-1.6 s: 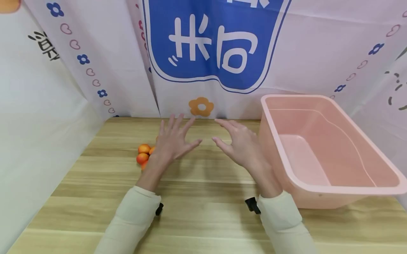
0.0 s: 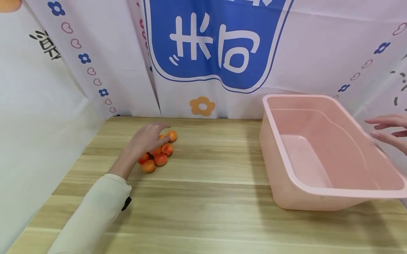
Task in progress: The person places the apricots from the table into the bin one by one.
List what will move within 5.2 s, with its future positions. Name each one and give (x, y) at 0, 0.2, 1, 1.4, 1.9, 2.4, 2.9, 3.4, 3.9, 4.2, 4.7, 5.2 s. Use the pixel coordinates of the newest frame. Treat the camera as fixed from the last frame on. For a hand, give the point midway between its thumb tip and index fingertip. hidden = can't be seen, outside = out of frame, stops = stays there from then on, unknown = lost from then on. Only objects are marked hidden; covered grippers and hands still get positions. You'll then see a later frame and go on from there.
orange apricot: (172, 136) (172, 136) (172, 136) (172, 136) (184, 129) (202, 122) (222, 119) (250, 115) (281, 119) (292, 121) (310, 125) (317, 131)
left hand: (165, 132) (165, 132) (170, 134) (170, 135) (180, 128) (199, 122) (218, 119) (245, 115) (276, 119) (289, 120) (306, 126) (313, 132)
right hand: (361, 124) (358, 125) (350, 129) stops

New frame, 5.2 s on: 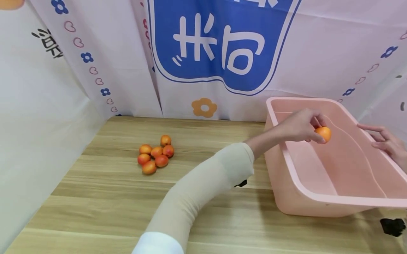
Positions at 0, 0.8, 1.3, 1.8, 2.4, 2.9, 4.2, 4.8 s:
orange apricot: (322, 135) (327, 141) (327, 142) (314, 155) hidden hidden hidden hidden
left hand: (318, 135) (321, 141) (321, 142) (316, 145) (326, 142) (320, 132) (227, 119) (189, 124)

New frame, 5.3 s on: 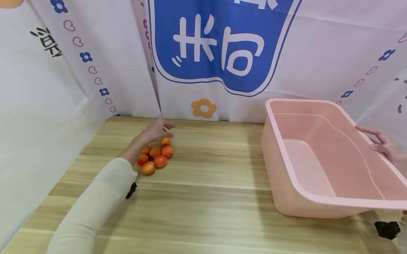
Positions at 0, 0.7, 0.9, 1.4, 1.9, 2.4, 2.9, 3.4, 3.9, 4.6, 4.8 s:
orange apricot: (165, 140) (165, 140) (165, 140) (173, 134) (191, 128) (210, 123) (223, 120) (234, 115) (256, 111) (286, 112) (300, 118)
left hand: (168, 131) (164, 139) (164, 139) (172, 132) (190, 129) (209, 124) (221, 120) (232, 115) (253, 111) (284, 111) (298, 118)

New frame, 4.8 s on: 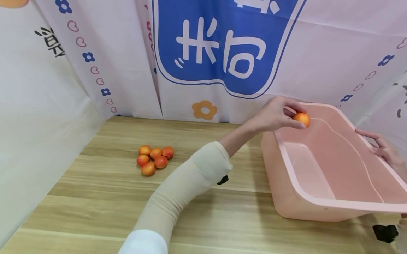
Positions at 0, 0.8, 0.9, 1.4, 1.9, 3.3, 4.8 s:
orange apricot: (301, 121) (325, 144) (326, 146) (324, 153) (316, 158) (303, 189) (303, 189)
left hand: (299, 120) (323, 144) (324, 146) (321, 154) (317, 155) (272, 130) (170, 138)

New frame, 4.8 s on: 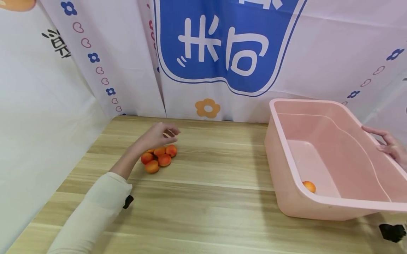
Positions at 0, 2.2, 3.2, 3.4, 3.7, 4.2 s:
red-orange apricot: (171, 151) (197, 137) (225, 127) (232, 126) (241, 123) (262, 117)
left hand: (173, 137) (194, 137) (223, 127) (228, 125) (238, 121) (259, 114)

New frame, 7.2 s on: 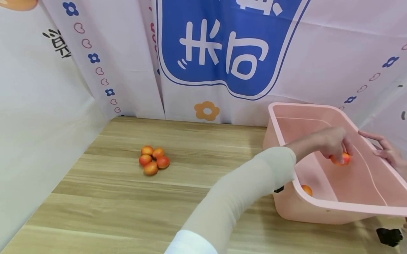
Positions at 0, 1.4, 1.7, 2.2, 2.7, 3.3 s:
red-orange apricot: (341, 158) (316, 180) stops
left hand: (343, 157) (334, 151) (323, 144) (286, 132) (258, 136) (217, 134)

